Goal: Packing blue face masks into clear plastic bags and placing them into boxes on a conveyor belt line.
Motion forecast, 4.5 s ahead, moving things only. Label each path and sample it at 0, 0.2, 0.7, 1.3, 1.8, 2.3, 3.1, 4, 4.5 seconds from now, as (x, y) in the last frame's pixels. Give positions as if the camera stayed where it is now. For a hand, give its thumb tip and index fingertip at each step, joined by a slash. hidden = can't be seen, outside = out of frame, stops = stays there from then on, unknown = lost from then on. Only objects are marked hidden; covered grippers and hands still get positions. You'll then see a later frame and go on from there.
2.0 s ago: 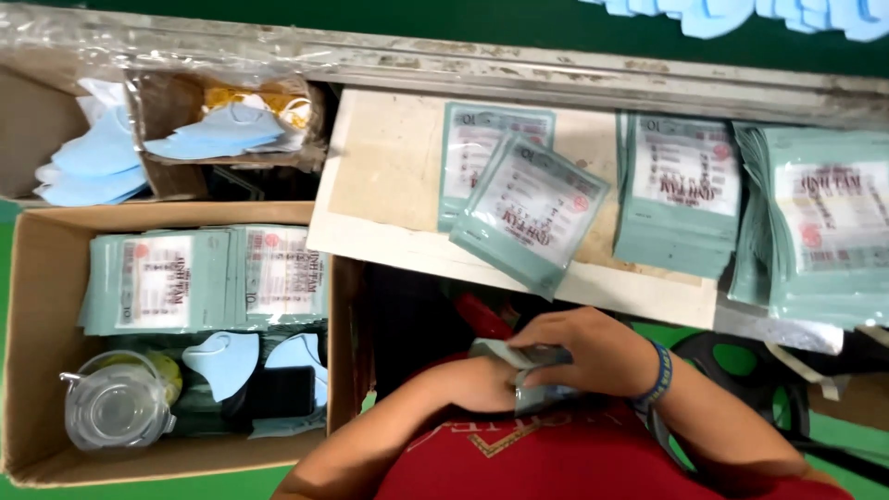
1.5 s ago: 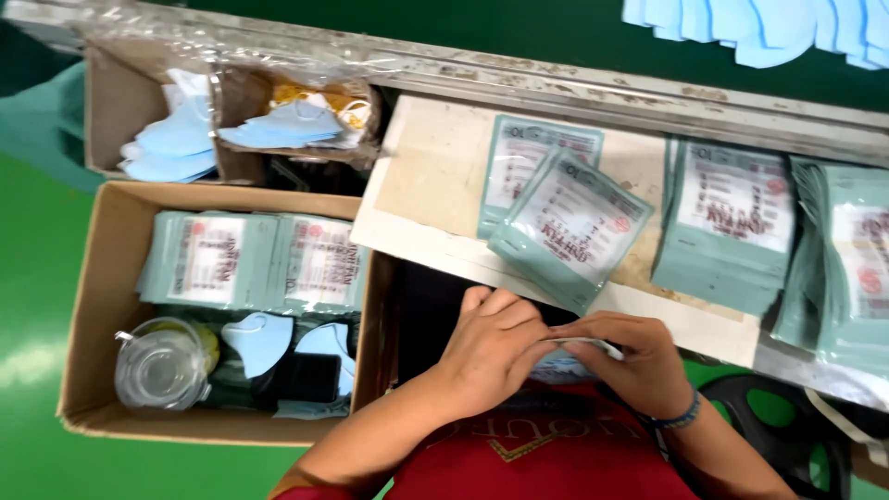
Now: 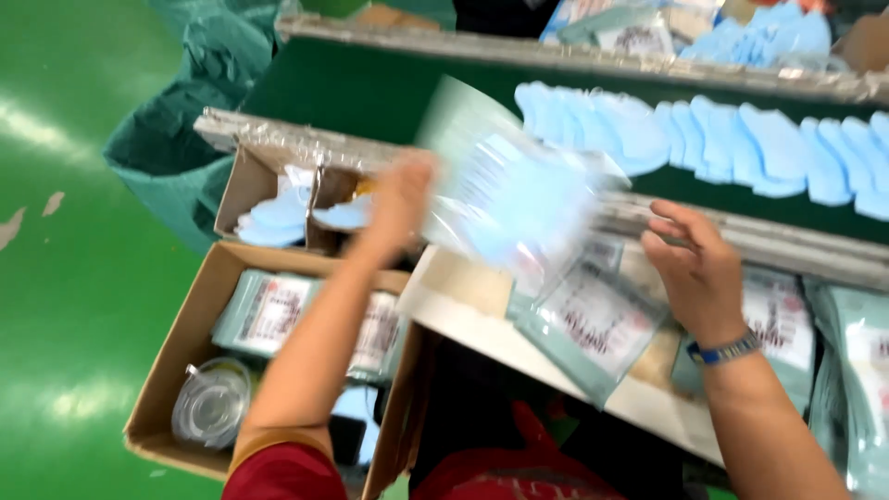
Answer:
stack of blue face masks: (521, 201) (408, 75) (388, 101) stops
clear and teal printed plastic bag: (511, 187) (389, 87) (382, 116) stops
stack of blue face masks: (583, 122) (583, 122) (623, 134) (488, 300) (499, 325) (507, 433) (517, 365) (566, 415) (567, 430)
clear and teal printed plastic bag: (590, 319) (590, 319) (590, 319) (590, 319) (590, 319) (583, 321) (594, 347) (566, 406) (573, 418)
left hand: (424, 167)/(430, 169) (415, 103)/(377, 80) (619, 159)/(583, 124) (483, 327)/(471, 264) (462, 392)/(465, 290) (480, 428)/(500, 387) (505, 367)/(510, 343) (543, 416)/(545, 402) (559, 412)/(550, 404)
right hand: (652, 240)/(665, 202) (638, 178)/(650, 159) (645, 186)/(665, 166) (493, 330)/(499, 290) (489, 367)/(485, 330) (564, 381)/(569, 371) (576, 348)/(568, 334) (581, 401)/(581, 380) (585, 409)/(583, 401)

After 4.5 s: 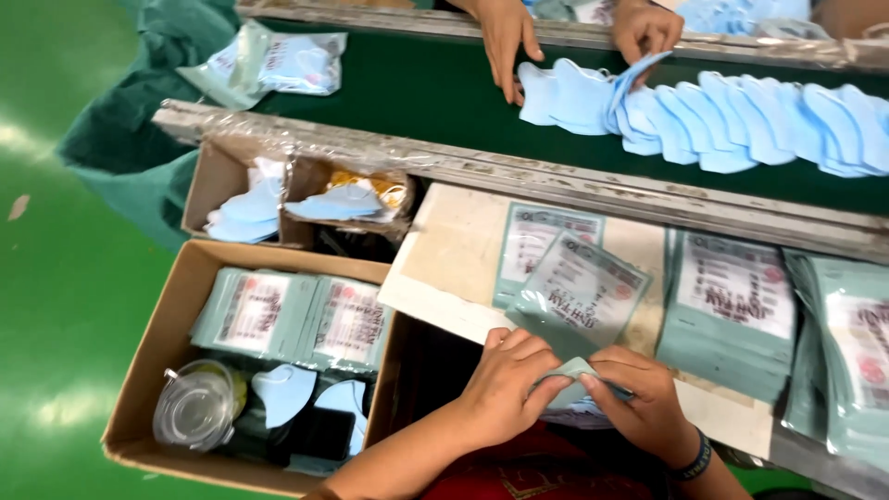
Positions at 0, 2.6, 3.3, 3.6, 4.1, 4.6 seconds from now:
single blue face mask: (283, 392) (298, 389) (486, 328) (523, 325) (482, 311) (336, 307)
black smartphone: (318, 433) (318, 433) (355, 422) (352, 436) (255, 305) (251, 313)
stack of blue face masks: (344, 403) (344, 403) (344, 403) (344, 403) (344, 403) (368, 417)
left hand: (563, 385)/(554, 379) (336, 369)/(329, 360) (343, 420)/(356, 373) (336, 444)/(342, 398) (294, 299)/(268, 293) (373, 400)/(372, 364)

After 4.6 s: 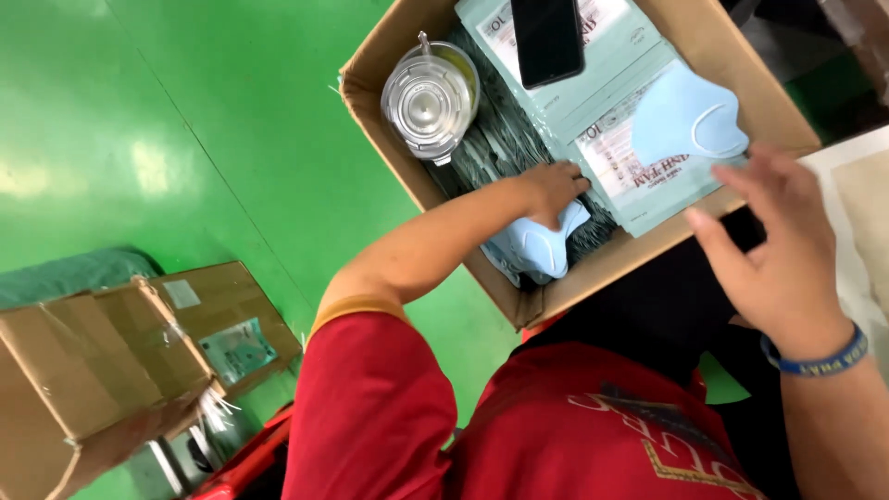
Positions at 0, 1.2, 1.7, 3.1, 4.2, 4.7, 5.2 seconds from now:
stack of blue face masks: (542, 239) (695, 233) (779, 290) outside outside outside outside
left hand: (553, 224)/(579, 189) (640, 221)/(645, 160) (524, 222)/(525, 195) (822, 299)/(818, 247) outside (783, 275)/(887, 196) (814, 268)/(874, 200)
right hand: (701, 213)/(735, 167) (623, 316)/(617, 247) (748, 308)/(770, 258) (854, 371)/(865, 321) outside (809, 286)/(863, 244) (803, 271)/(853, 244)

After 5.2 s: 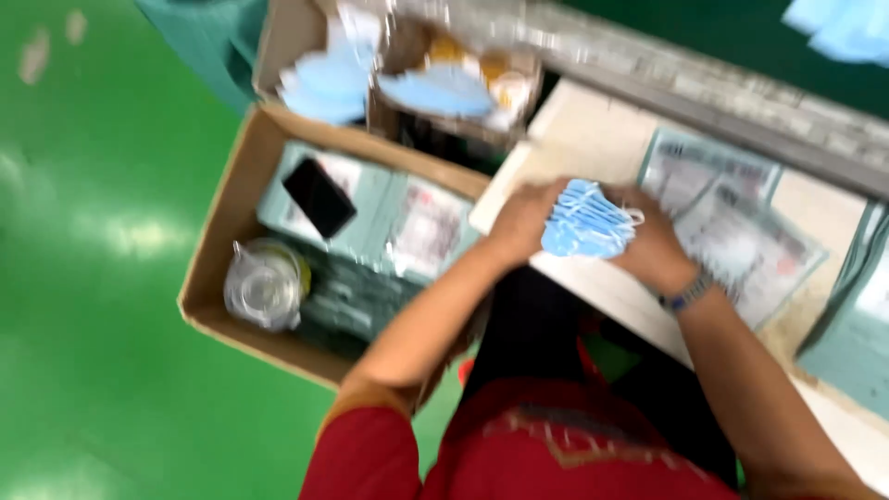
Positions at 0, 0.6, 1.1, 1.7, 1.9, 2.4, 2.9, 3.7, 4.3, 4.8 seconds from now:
stack of blue face masks: (589, 222) (579, 329) (611, 361) (612, 285) (643, 243) (650, 374) (666, 367) (705, 351) outside outside
clear and teal printed plastic bag: (743, 253) (743, 253) (719, 238) (765, 292) (771, 277) (656, 388) (682, 360) (722, 345) outside outside
left hand: (583, 238)/(577, 183) (552, 326)/(579, 296) (595, 361)/(613, 338) (607, 291)/(621, 259) (634, 268)/(636, 251) (639, 378)/(659, 366) (675, 338)/(667, 307) (715, 333)/(702, 321) outside outside
right hand: (583, 242)/(595, 210) (656, 305)/(655, 284) (679, 289)/(686, 272) (688, 287)/(681, 264) (634, 295)/(655, 247) (635, 380)/(648, 342) (694, 333)/(699, 322) (743, 335)/(741, 310) (867, 51)/outside (724, 59)/(775, 22)

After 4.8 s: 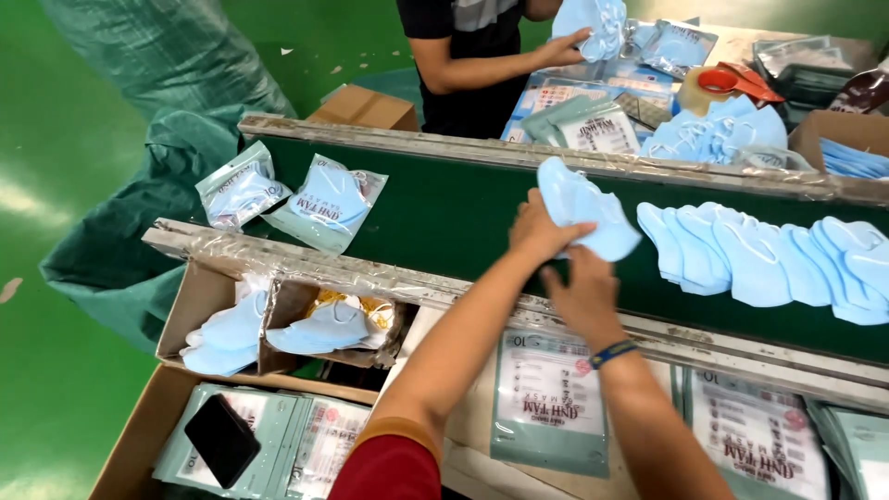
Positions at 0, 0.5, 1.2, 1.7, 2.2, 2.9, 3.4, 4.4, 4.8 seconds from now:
stack of blue face masks: (583, 208) (487, 356) (485, 443) outside outside (549, 437) outside outside outside
clear and teal printed plastic bag: (551, 399) (551, 399) (551, 399) (544, 407) (531, 446) (554, 449) outside outside (556, 496)
left hand: (579, 222)/(535, 204) (491, 380)/(485, 324) outside/(481, 430) outside/(531, 462) (490, 499)/(505, 470) (532, 470)/(548, 461) outside/(522, 474) outside/(493, 489) (519, 475)/(505, 466)
right hand: (556, 273)/(579, 247) (537, 392)/(537, 318) (498, 481)/(496, 449) (554, 457)/(556, 450) (558, 431)/(540, 420) outside/(508, 464) outside/(574, 499) (610, 490)/(600, 469) (594, 465)/(586, 446)

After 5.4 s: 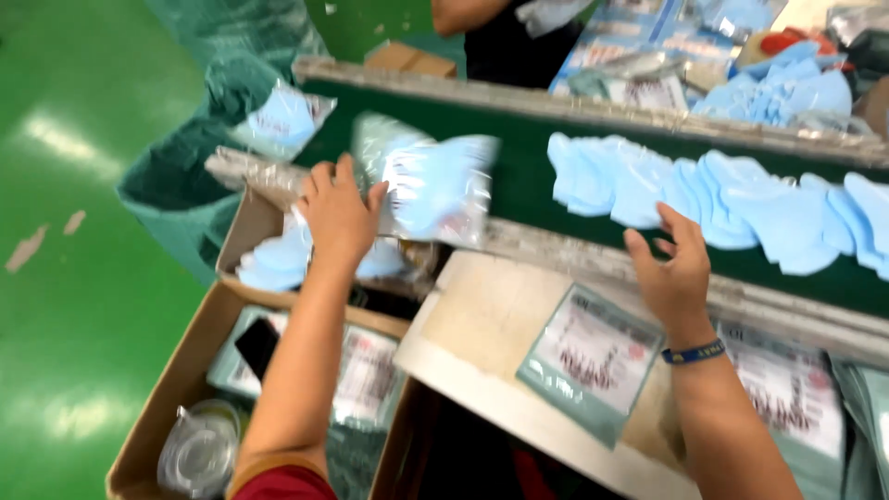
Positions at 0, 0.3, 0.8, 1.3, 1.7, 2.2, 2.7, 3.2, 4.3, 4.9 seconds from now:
stack of blue face masks: (438, 185) (326, 140) (326, 140) (326, 140) (326, 140) (326, 140) (326, 140) hidden hidden hidden
clear and teal printed plastic bag: (425, 181) (326, 158) stops
stack of blue face masks: (608, 178) (529, 174) (539, 170) (528, 251) (496, 356) (490, 359) (506, 378) (485, 448) (536, 452) (551, 379)
clear and teal printed plastic bag: (590, 361) (590, 361) (590, 361) (590, 361) (590, 361) (590, 361) (590, 361) (590, 361) (563, 407) (541, 402)
left hand: (396, 187)/(370, 182) (510, 153)/(466, 161) (538, 188)/(497, 147) (519, 298)/(509, 238) (491, 386)/(483, 331) (484, 391)/(470, 340) (483, 409)/(477, 358) (471, 463)/(491, 429) (514, 448)/(526, 427) (534, 409)/(546, 401)
right hand: (626, 241)/(652, 210) (558, 239)/(594, 218) (520, 236)/(536, 209) (534, 283)/(544, 249) (508, 398)/(511, 349) (493, 390)/(505, 351) (506, 408)/(510, 368) (577, 419)/(574, 402) (578, 405)/(561, 398) (527, 441)/(528, 393)

